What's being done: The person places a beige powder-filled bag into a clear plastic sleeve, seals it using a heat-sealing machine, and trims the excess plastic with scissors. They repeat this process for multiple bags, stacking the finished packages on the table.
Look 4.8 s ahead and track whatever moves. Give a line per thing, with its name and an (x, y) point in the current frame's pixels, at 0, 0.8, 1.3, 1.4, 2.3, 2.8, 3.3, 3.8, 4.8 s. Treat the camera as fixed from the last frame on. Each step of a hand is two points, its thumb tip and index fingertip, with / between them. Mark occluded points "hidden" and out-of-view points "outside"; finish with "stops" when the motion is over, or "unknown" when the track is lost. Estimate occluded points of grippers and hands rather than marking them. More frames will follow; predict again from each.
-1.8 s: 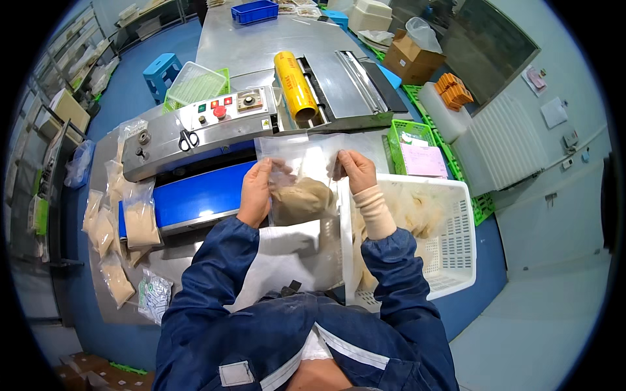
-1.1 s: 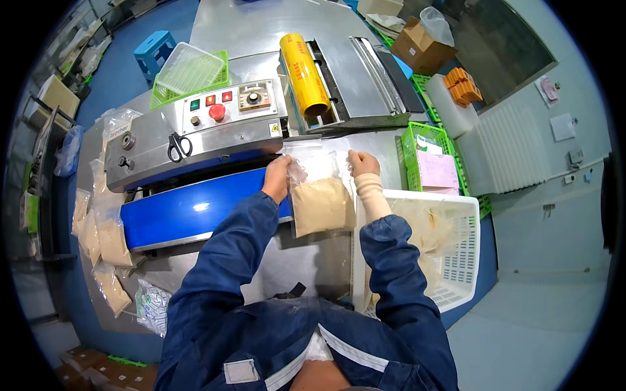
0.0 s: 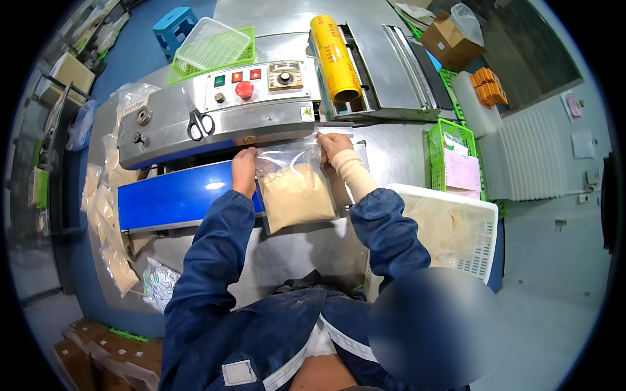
clear bag of beige powder: (294, 189) (220, 202) (220, 202) (220, 202) (220, 202) (220, 202) (220, 202) (220, 202) hidden
clear bag of beige powder: (108, 217) (112, 233) (99, 188) (92, 176) hidden hidden hidden hidden hidden
clear bag of beige powder: hidden hidden hidden hidden hidden (473, 256) (457, 233) (484, 280) (343, 198)
left hand: (255, 149)/(262, 152) (126, 243)/(128, 249) (111, 209)/(105, 207) (104, 198)/(98, 195) (129, 199)/(134, 184) (377, 280)/(385, 280) (414, 292)/(418, 289) (461, 283)/(473, 239) (311, 157)/(317, 165)
right hand: (319, 135)/(319, 147) (356, 208)/(350, 208) (340, 213)/(335, 213) (336, 211)/(332, 210) (342, 274)/(337, 266) (466, 292)/(467, 284) (470, 233)/(467, 231) (512, 277)/(503, 264) (386, 170)/(377, 175)

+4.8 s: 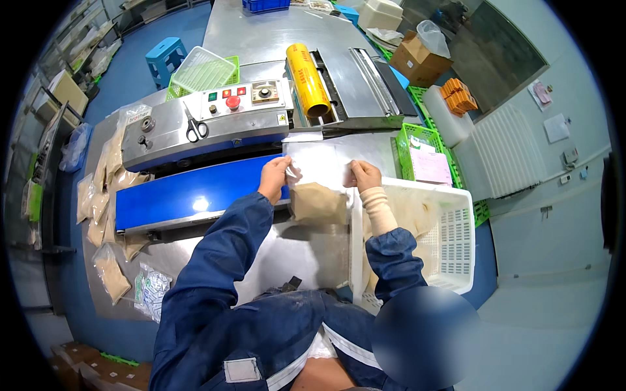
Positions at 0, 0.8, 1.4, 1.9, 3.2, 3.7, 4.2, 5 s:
clear bag of beige powder: (318, 189) (300, 183) (273, 190) (132, 209) stops
clear bag of beige powder: hidden hidden hidden hidden (447, 265) (462, 270) (332, 208) (319, 178)
left hand: (288, 156)/(294, 163) (269, 148)/(274, 152) (238, 154)/(243, 157) (196, 173)/(196, 169) (348, 233)/(353, 230) (403, 220)/(404, 190) (287, 170)/(293, 173) (291, 148)/(298, 151)
right hand: (353, 162)/(347, 168) (325, 145)/(323, 154) (294, 146)/(295, 157) (324, 143)/(321, 150) (452, 264)/(450, 261) (484, 235)/(471, 225) (349, 163)/(339, 167) (346, 143)/(343, 154)

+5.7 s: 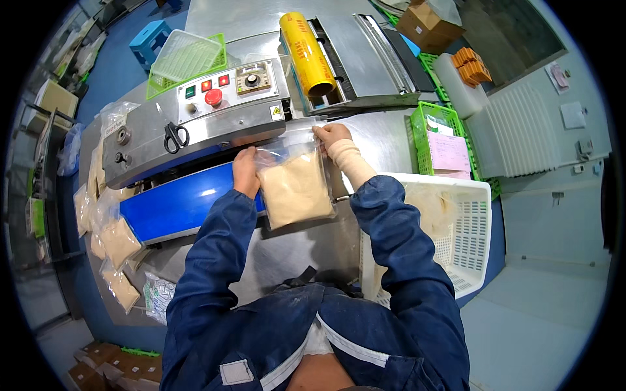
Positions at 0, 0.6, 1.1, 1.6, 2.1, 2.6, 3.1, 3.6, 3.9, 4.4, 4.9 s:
clear bag of beige powder: (117, 236) (117, 236) (115, 238) (104, 262) hidden hidden hidden hidden hidden hidden hidden
clear bag of beige powder: (294, 183) (256, 193) (176, 247) stops
clear bag of beige powder: hidden hidden hidden hidden hidden (445, 222) (442, 213) (497, 229) (490, 254) (329, 234) (315, 194)
left hand: (253, 147)/(260, 149) (218, 159)/(223, 159) (129, 246)/(137, 249) (111, 267)/(117, 266) (146, 240)/(150, 230) (350, 272)/(357, 268) (395, 283)/(400, 279) (402, 268)/(407, 260) (440, 240)/(445, 201) (280, 210)/(289, 203) (276, 160)/(284, 163)
right hand: (314, 128)/(317, 138) (288, 137)/(292, 146) (324, 180)/(320, 181) (358, 215)/(352, 212) (456, 274)/(454, 263) (437, 292)/(440, 284) (435, 217)/(437, 215) (509, 219)/(509, 215) (528, 233)/(525, 224) (376, 176)/(366, 177) (355, 152)/(350, 155)

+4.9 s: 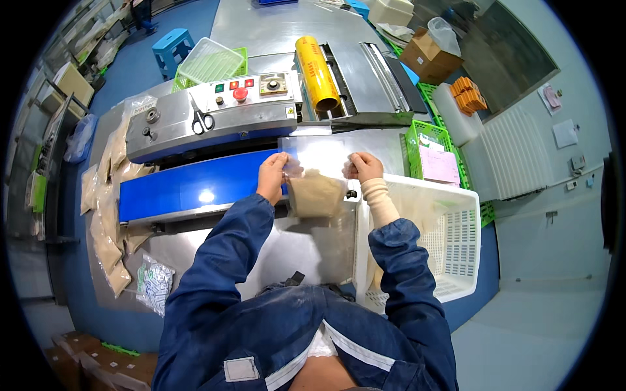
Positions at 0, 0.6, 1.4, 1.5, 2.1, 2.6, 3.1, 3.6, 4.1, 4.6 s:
clear bag of beige powder: (317, 183) (321, 181) (285, 187) (279, 188) (172, 185) stops
clear bag of beige powder: (419, 263) (419, 263) (419, 263) (419, 263) (419, 263) (419, 263) (417, 265) (452, 264) (429, 238) (321, 180)
left hand: (285, 155)/(292, 158) (291, 144)/(297, 149) (250, 148)/(254, 151) (246, 148)/(249, 152) (198, 192)/(194, 183) (269, 209)/(274, 201) (323, 227)/(329, 222) (363, 229)/(369, 222) (409, 212)/(416, 202) (285, 154)/(292, 158)
right hand: (353, 154)/(349, 157) (351, 144)/(348, 151) (309, 138)/(308, 145) (304, 139)/(304, 146) (398, 154)/(393, 151) (427, 287)/(431, 277) (406, 295)/(415, 279) (461, 265)/(458, 262) (473, 218)/(460, 213) (353, 149)/(346, 154)

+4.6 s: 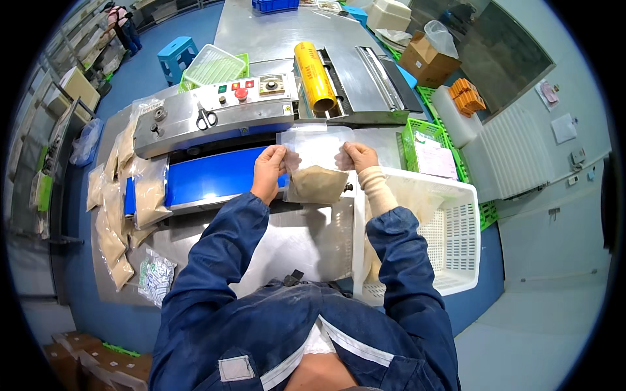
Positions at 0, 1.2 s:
clear bag of beige powder: (317, 173) (299, 178)
left hand: (282, 147)/(288, 151) (267, 142)/(269, 144)
right hand: (347, 142)/(341, 148) (321, 135)/(320, 143)

